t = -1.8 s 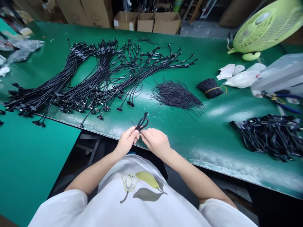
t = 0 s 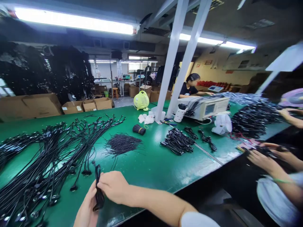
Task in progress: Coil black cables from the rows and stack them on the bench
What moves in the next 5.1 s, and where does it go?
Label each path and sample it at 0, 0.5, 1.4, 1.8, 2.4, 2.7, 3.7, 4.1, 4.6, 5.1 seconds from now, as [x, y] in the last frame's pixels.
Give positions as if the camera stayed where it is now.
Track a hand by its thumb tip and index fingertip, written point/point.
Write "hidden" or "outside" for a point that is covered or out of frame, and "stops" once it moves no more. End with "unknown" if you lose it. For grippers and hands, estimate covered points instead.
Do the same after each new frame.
black cable: [98, 188] [91, 216] [98, 193] [109, 193] [98, 187] [108, 180] [147, 169] [160, 147] hidden hidden
black cable: hidden hidden hidden hidden hidden hidden hidden hidden [76, 144] [64, 151]
left hand: [98, 185]/[103, 180] [87, 192]/[100, 196] [98, 192]/[103, 193] [109, 191]/[114, 199] [93, 185]/[102, 192] [111, 182]/[113, 190] [106, 178]/[105, 175] [63, 167]/[64, 166] [54, 159]/[56, 159] outside
right hand: [99, 188]/[102, 193] [96, 205]/[104, 211] [103, 185]/[103, 178] [103, 173]/[103, 175] [99, 203]/[99, 183] [117, 168]/[112, 161] [143, 164]/[142, 164] [157, 147]/[153, 141] [107, 162]/[104, 162] [90, 124]/[92, 126]

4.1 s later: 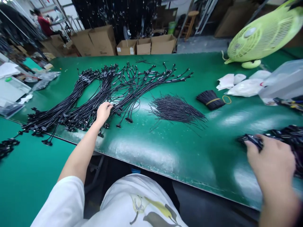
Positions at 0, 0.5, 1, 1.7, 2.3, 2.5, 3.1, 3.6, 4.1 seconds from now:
black cable: hidden [124, 91] [112, 96] [121, 138] [115, 162] [119, 146] [124, 152] [133, 162] [139, 161]
left hand: [113, 107]/[113, 106] [105, 99]/[107, 100] [74, 124]/[78, 126] [113, 146]/[121, 149] [109, 145]/[117, 145] [112, 153]/[121, 154] [131, 156]/[131, 161] [134, 176]/[141, 170] [141, 165]/[144, 168]
right hand: [246, 140]/[245, 126] [151, 122]/[147, 120] [143, 68]/[144, 72] [130, 136]/[137, 135] [129, 159]/[133, 162] [123, 146]/[127, 141] [125, 143]/[121, 145] [128, 145]/[126, 146] [137, 135]/[135, 142]

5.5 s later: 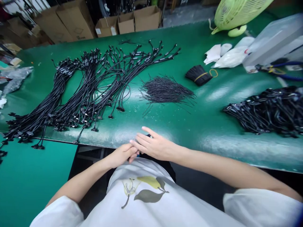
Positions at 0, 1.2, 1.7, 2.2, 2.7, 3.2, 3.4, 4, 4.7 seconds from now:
black cable: [139, 150] [135, 128] [127, 127] [131, 132] [136, 134] [124, 113] [125, 125] [128, 129] [130, 127]
black twist tie: hidden [184, 88] [135, 129] hidden hidden hidden hidden hidden [137, 132]
left hand: [139, 146]/[137, 153] [137, 130]/[138, 134] [128, 129]/[133, 125] [128, 137]/[134, 131] [131, 141]/[130, 125] [128, 126]/[126, 111] [121, 131]/[127, 123] [119, 132]/[127, 137] [134, 129]/[134, 125]
right hand: [143, 147]/[136, 145] [183, 92]/[181, 93] [138, 131]/[137, 131] [130, 141]/[128, 139] [134, 140]/[136, 140] [125, 119]/[127, 122] [126, 124]/[126, 129] [130, 130]/[132, 136] [139, 129]/[142, 136]

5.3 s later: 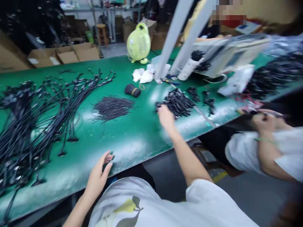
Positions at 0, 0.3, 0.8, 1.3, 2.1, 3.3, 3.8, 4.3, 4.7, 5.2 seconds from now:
black cable: hidden hidden hidden [35, 134] outside [68, 181] [68, 181] [78, 184] [82, 191] [87, 185]
left hand: [112, 162]/[111, 152] [79, 155]/[81, 146] [52, 151]/[57, 147] outside/[11, 187] outside [61, 192]/[72, 186] [58, 193]/[70, 203] [89, 188]/[96, 177] [92, 197]/[99, 198] [93, 198]/[101, 188]

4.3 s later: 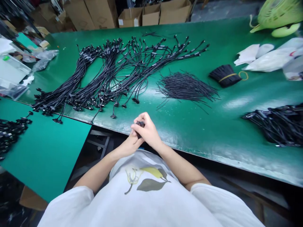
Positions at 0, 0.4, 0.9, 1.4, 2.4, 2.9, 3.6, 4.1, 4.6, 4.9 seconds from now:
black cable: [140, 128] [146, 134] [151, 132] [151, 127] [151, 123] [160, 116] [145, 129] [141, 113] [137, 128] [145, 119]
black twist tie: hidden hidden hidden hidden [215, 92] [153, 118] hidden hidden hidden hidden
left hand: [146, 136]/[148, 133] [149, 143]/[149, 148] [152, 143]/[155, 142] [150, 129]/[149, 135] [150, 124]/[148, 130] [160, 118]/[161, 116] [146, 132]/[146, 132] [137, 115]/[144, 115] [135, 114]/[144, 121] [141, 123]/[141, 119]
right hand: [131, 125]/[136, 121] [139, 118]/[138, 121] [146, 114]/[145, 113] [157, 108]/[155, 109] [219, 92]/[214, 93] [163, 117]/[161, 119] [146, 134]/[144, 132] [141, 118]/[143, 122] [141, 125]/[144, 130] [145, 122]/[146, 126]

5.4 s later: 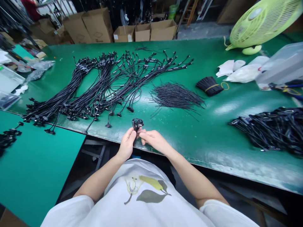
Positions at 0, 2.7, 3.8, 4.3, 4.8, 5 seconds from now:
black cable: [137, 129] [176, 137] [154, 133] [269, 121] hidden hidden
black cable: hidden hidden hidden hidden [128, 87] [118, 89]
left hand: [135, 130]/[140, 128] [172, 144]/[166, 128] [158, 129]/[155, 121] [125, 118]/[124, 112] [108, 108]/[111, 110] [106, 117]/[107, 123]
right hand: [139, 132]/[145, 143] [181, 133]/[172, 128] [151, 136]/[153, 134] [257, 117]/[273, 110] [216, 109]/[215, 100] [143, 108]/[139, 101]

